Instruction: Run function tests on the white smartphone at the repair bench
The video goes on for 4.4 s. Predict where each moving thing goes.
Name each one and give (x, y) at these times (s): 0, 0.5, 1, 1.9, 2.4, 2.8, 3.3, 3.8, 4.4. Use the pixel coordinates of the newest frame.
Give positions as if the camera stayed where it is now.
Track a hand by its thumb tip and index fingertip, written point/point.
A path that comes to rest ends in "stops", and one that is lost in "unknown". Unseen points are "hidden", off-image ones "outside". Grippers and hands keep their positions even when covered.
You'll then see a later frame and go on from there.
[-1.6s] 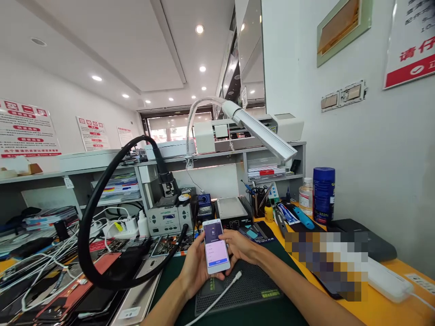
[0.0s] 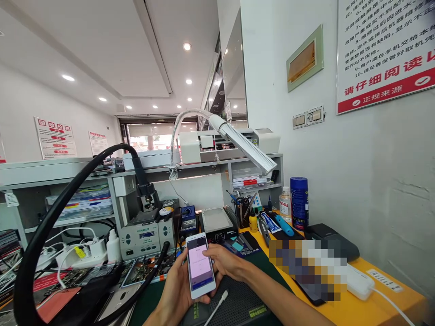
left hand: (193, 249)/(209, 253) (190, 247)/(210, 251) stops
right hand: (203, 253)/(197, 255) (205, 254)/(198, 256) (205, 272)/(197, 257) (206, 266)/(197, 256) (203, 247)/(195, 259) (204, 245)/(195, 263) (202, 247)/(196, 256) (202, 247)/(197, 255) (204, 242)/(194, 263)

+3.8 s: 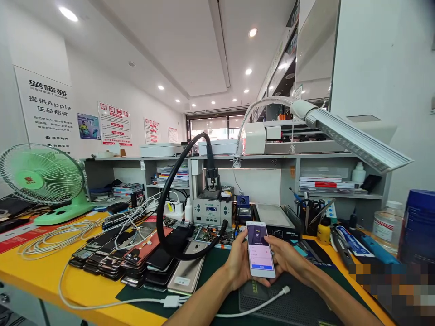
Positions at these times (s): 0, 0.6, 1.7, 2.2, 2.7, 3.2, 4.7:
right hand: (263, 236)/(255, 241) (265, 232)/(252, 246) (266, 232)/(252, 241) (264, 233)/(252, 241) (265, 232)/(253, 241) (263, 232)/(254, 242) (270, 263)/(255, 240)

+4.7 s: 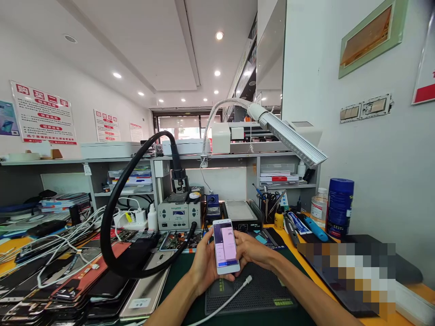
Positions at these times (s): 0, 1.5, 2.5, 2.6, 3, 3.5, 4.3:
right hand: (235, 257)/(222, 237) (229, 231)/(221, 237) stops

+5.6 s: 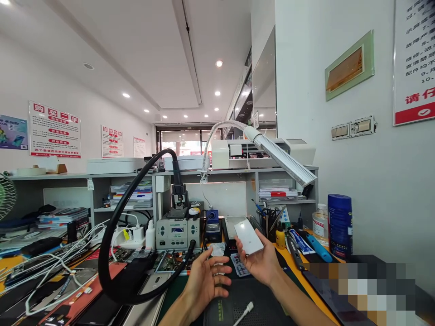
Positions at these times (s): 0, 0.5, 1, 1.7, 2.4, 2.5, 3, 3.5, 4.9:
white smartphone: (249, 237) (249, 240) (240, 244) (225, 256) (223, 260) (223, 259) (223, 259) (223, 262) (225, 266)
left hand: (215, 246)/(230, 259) (216, 248)/(230, 261) (215, 247)/(228, 256) (216, 251)/(225, 251) (211, 248)/(223, 250) (211, 247)/(223, 250) (210, 245)/(224, 250) (209, 244)/(228, 252) (213, 246)/(232, 255)
right hand: (253, 231)/(238, 234) (253, 231)/(239, 232) (234, 242)/(239, 244) (228, 267)/(229, 251) (225, 267)/(220, 251) (226, 268)/(220, 251) (233, 273)/(219, 249) (230, 268)/(218, 252) (229, 249)/(217, 259)

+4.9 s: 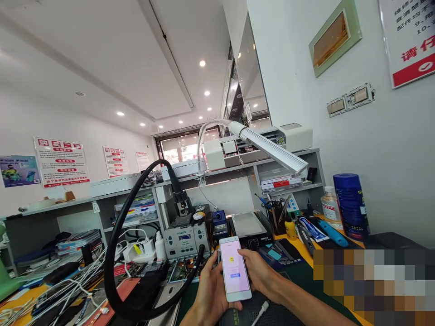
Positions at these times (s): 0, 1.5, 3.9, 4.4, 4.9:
left hand: (219, 250)/(240, 257) (237, 280)/(238, 261) stops
right hand: (237, 250)/(226, 263) (240, 269)/(231, 261) (238, 267)/(230, 261) stops

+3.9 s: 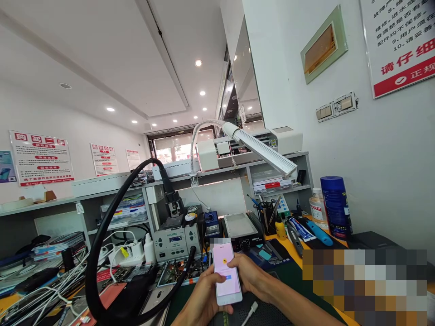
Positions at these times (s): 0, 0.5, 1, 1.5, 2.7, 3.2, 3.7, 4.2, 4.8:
left hand: (227, 278)/(228, 261) (225, 281)/(230, 261) (227, 280)/(230, 263) (225, 277)/(229, 262) (216, 256)/(229, 258) (216, 256)/(230, 258) (214, 254)/(229, 255) stops
right hand: (229, 267)/(220, 261) (228, 266)/(219, 261) (228, 265)/(220, 262) (227, 258)/(219, 265) (228, 263)/(219, 261) (231, 278)/(219, 263) (235, 291)/(218, 261) (231, 281)/(220, 265) (229, 246)/(221, 261)

